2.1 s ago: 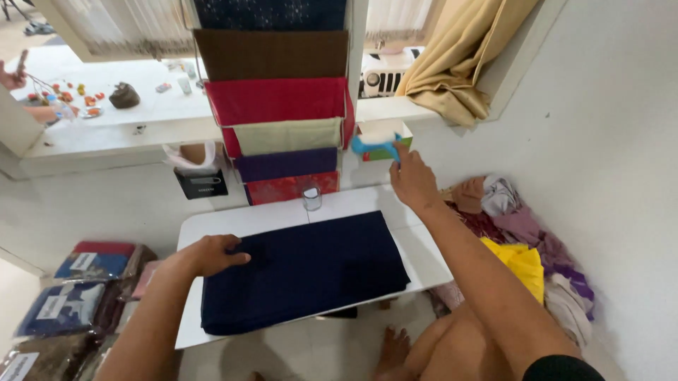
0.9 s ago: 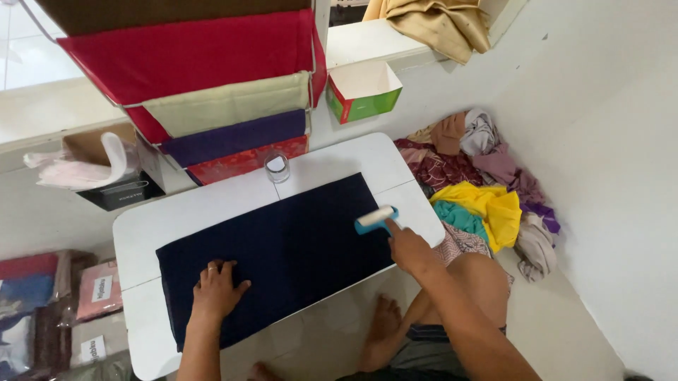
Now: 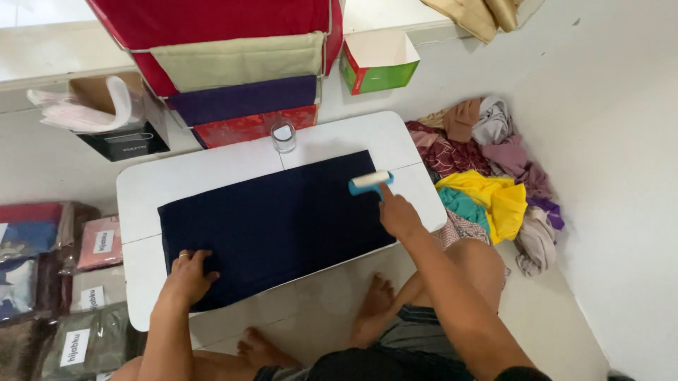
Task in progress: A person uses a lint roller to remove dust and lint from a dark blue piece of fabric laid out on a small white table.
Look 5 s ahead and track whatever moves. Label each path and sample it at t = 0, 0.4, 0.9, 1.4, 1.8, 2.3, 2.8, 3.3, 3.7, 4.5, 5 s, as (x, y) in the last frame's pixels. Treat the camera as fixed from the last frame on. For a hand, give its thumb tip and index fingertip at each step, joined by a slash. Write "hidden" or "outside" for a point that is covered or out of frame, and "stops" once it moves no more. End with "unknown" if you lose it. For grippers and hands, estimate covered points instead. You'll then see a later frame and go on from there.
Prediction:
blue lint roller: (373, 185) (391, 234) (345, 198) (350, 213) (348, 205) (343, 201) (329, 245) (302, 172) (330, 266) (277, 183) (300, 270)
left hand: (214, 274)/(208, 254) (215, 277)/(214, 265) (208, 281)/(203, 251) (211, 284)/(205, 253) (215, 282)/(205, 254) (212, 282)/(205, 254) (212, 282)/(205, 252) (213, 282)/(205, 252) (216, 289)/(206, 253) (215, 296)/(205, 256) (216, 297)/(205, 256)
right hand: (383, 202)/(383, 185) (412, 248)/(403, 227) (355, 219)/(354, 197) (357, 239)/(359, 218) (356, 230)/(356, 210) (351, 227)/(352, 207) (337, 271)/(337, 245) (305, 195)/(308, 175) (340, 302)/(339, 275) (280, 206)/(284, 185) (308, 303)/(308, 276)

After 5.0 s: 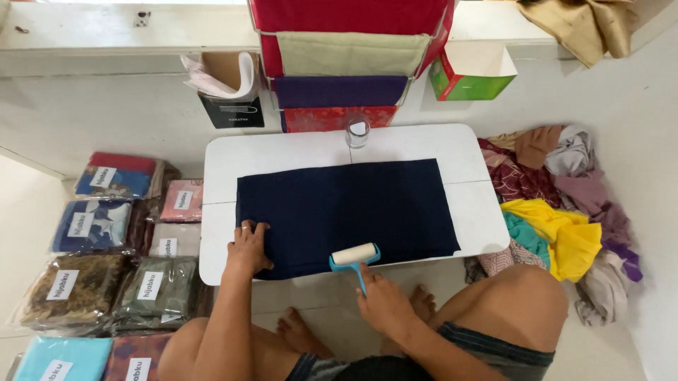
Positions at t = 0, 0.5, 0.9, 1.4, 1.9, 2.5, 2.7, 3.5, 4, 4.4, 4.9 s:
blue lint roller: (356, 259) (318, 176) (326, 247) (299, 219) (295, 221) (274, 217) (265, 176) (261, 236) (251, 203) (261, 267) (305, 255)
left hand: (271, 269)/(267, 230) (271, 270)/(266, 229) (251, 250)/(258, 229) (255, 264)/(252, 231) (255, 248)/(251, 230) (242, 250)/(251, 234) (241, 253)/(250, 235) (219, 244)/(224, 228) (209, 236)/(206, 214) (228, 241)/(232, 215) (250, 265)/(256, 241)
right hand: (359, 292)/(362, 267) (315, 200)/(322, 177) (324, 279)/(332, 250) (297, 245)/(304, 225) (294, 255)/(303, 229) (275, 243)/(282, 221) (265, 197)/(272, 179) (259, 264)/(268, 240) (247, 234)/(257, 208) (284, 291)/(275, 267) (328, 257)/(319, 252)

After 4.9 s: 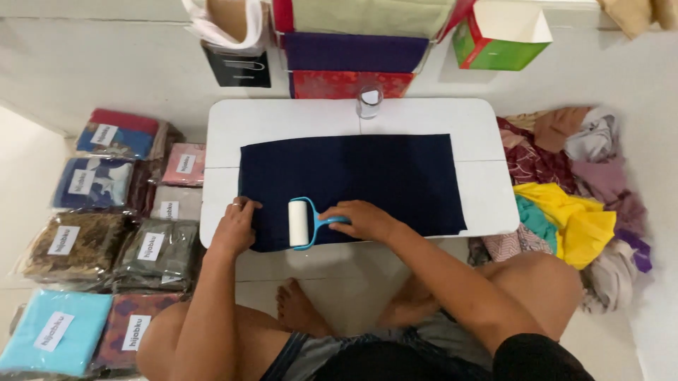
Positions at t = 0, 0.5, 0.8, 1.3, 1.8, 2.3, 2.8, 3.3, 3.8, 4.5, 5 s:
blue lint roller: (306, 223) (457, 212) (481, 213) (452, 149) (340, 150) (243, 156) (377, 142) (466, 144) (514, 20) (530, 37) (530, 37)
left hand: (250, 232)/(257, 207) (254, 236)/(260, 200) (254, 229)/(258, 201) (273, 227)/(270, 200) (279, 216)/(268, 199) (276, 223)/(263, 191) (274, 222)/(266, 200) (275, 215)/(264, 197) (279, 210)/(276, 199) (268, 246)/(279, 221) (260, 253)/(268, 245)
right hand: (329, 226)/(320, 221) (482, 216)/(474, 205) (506, 217)/(498, 205) (468, 147)/(464, 138) (354, 145)/(350, 137) (257, 152)/(252, 147) (394, 143)/(390, 131) (485, 148)/(481, 135) (534, 29)/(543, 23) (433, 247)/(423, 201) (455, 237)/(445, 232)

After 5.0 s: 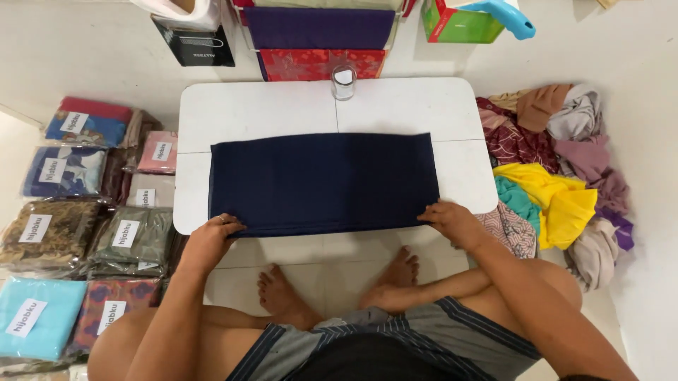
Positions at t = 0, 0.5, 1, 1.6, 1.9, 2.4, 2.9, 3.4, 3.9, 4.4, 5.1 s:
blue lint roller: (490, 10) (490, 10) (490, 10) (490, 10) (490, 10) (490, 10) (483, 6) (398, 51) (350, 163) (408, 159) (423, 132)
left hand: (232, 241)/(240, 234) (225, 200)/(225, 189) (218, 174)/(216, 178) (220, 180)/(225, 179) (261, 193)/(252, 171) (269, 190)/(250, 154) (282, 169)/(286, 155) (255, 182)/(245, 167) (247, 197)/(251, 166) (238, 203)/(241, 171) (235, 173)/(231, 164)
right hand: (431, 222)/(421, 217) (432, 179)/(431, 175) (427, 154)/(423, 157) (413, 151)/(423, 138) (386, 172)/(387, 149) (390, 173)/(403, 139) (484, 24)/outside (433, 79)/(433, 43) (368, 162)/(362, 155) (427, 157)/(418, 145) (448, 135)/(435, 118)

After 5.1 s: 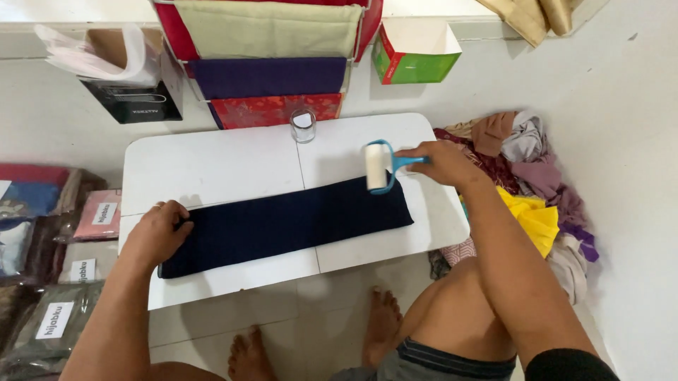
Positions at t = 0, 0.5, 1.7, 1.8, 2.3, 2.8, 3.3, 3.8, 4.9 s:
blue lint roller: (382, 165) (394, 184) (269, 210) (243, 216) (196, 224) (175, 228) (224, 219) (333, 194) (328, 227)
left hand: (188, 226)/(183, 216) (198, 244)/(190, 216) (185, 244)/(179, 221) (185, 246)/(178, 222) (172, 240)/(171, 219) (154, 242)/(153, 225) (191, 249)/(181, 222) (191, 250)/(179, 224) (194, 263)/(187, 223)
right hand: (407, 166)/(393, 151) (413, 183)/(400, 171) (280, 206)/(268, 198) (257, 212)/(244, 203) (198, 218)/(187, 211) (188, 225)/(172, 213) (244, 214)/(228, 205) (350, 187)/(338, 179) (353, 225)/(336, 216)

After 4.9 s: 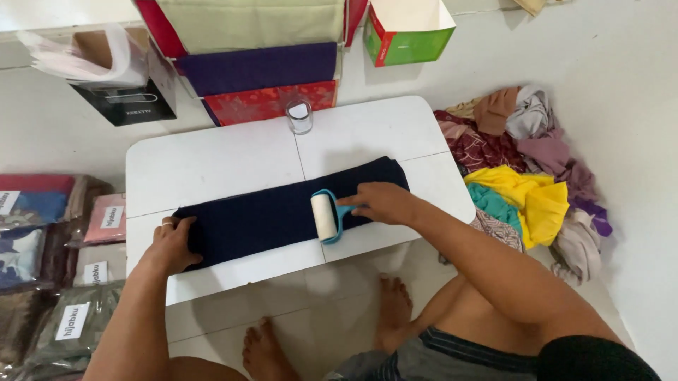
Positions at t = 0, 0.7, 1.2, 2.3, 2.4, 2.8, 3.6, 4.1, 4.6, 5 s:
blue lint roller: (331, 215) (374, 202) (268, 226) (166, 248) (173, 245) (218, 215) (295, 196) (397, 174) (407, 179) (350, 191)
left hand: (201, 259)/(192, 220) (198, 256)/(195, 234) (180, 263)/(183, 243) (154, 250)/(159, 231) (153, 252)/(156, 231) (158, 248)/(161, 241) (203, 251)/(199, 231) (220, 244)/(218, 218) (228, 243)/(233, 214) (235, 236)/(239, 210)
right hand: (355, 211)/(337, 203) (395, 199)/(380, 191) (291, 221)/(277, 213) (193, 244)/(174, 235) (197, 239)/(179, 230) (236, 209)/(224, 201) (320, 188)/(301, 181) (419, 169)/(401, 162) (430, 177)/(416, 165) (377, 185)/(357, 177)

